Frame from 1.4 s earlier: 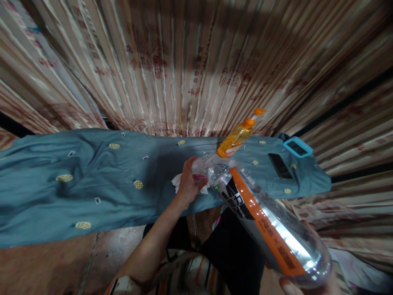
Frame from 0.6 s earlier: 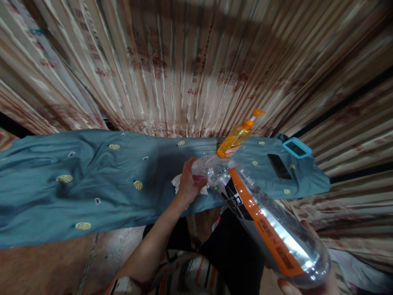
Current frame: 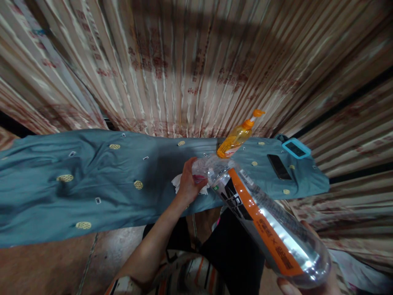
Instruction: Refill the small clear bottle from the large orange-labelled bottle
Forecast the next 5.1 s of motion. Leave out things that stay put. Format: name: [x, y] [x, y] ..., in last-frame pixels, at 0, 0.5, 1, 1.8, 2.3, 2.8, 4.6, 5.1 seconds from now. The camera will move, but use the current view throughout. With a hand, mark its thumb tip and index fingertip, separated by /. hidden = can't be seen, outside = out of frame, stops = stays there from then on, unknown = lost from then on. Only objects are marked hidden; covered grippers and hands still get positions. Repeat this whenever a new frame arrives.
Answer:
large clear bottle with orange label: [270, 227] [270, 227] [271, 227] [271, 227] [271, 228] [271, 227] hidden [263, 212]
left hand: [205, 179]/[196, 160] [206, 179]/[196, 160] [206, 179]/[196, 160] [207, 179]/[196, 160] [207, 178]/[196, 160] [206, 178]/[196, 160] [204, 176]/[194, 154] [211, 181]/[199, 143]

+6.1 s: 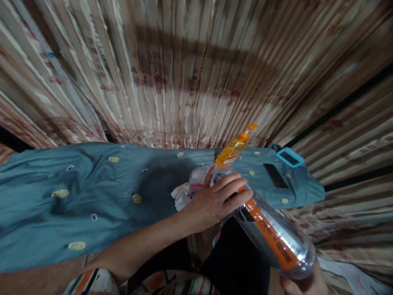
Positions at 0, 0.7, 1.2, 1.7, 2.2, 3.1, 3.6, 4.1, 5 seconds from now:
large clear bottle with orange label: [266, 225] [263, 217] [265, 218] [265, 219] [267, 220] [259, 211] [259, 212] [261, 212] [264, 217]
left hand: [232, 202]/[252, 195] [203, 196]/[194, 175] stops
right hand: [273, 264]/[287, 229] [282, 253]/[286, 228] [286, 252]/[289, 226] [283, 250]/[290, 224] [288, 246]/[289, 218] [277, 243]/[278, 214] [277, 243]/[279, 215] [279, 246]/[281, 217] [282, 249]/[285, 222]

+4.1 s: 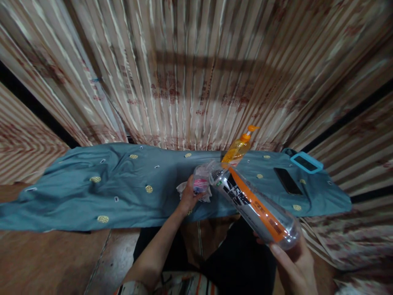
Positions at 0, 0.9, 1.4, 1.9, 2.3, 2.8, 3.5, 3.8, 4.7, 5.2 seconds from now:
large clear bottle with orange label: [257, 206] [258, 210] [257, 209] [259, 209] [262, 208] [261, 209] [261, 212] [262, 212] stops
right hand: [269, 235]/[279, 214] [268, 235]/[282, 218] [272, 237]/[281, 218] [272, 238]/[280, 218] [275, 240]/[282, 217] [276, 238]/[283, 218] [273, 244]/[283, 223] [276, 241]/[285, 221] [279, 239]/[290, 219] [283, 240]/[290, 220]

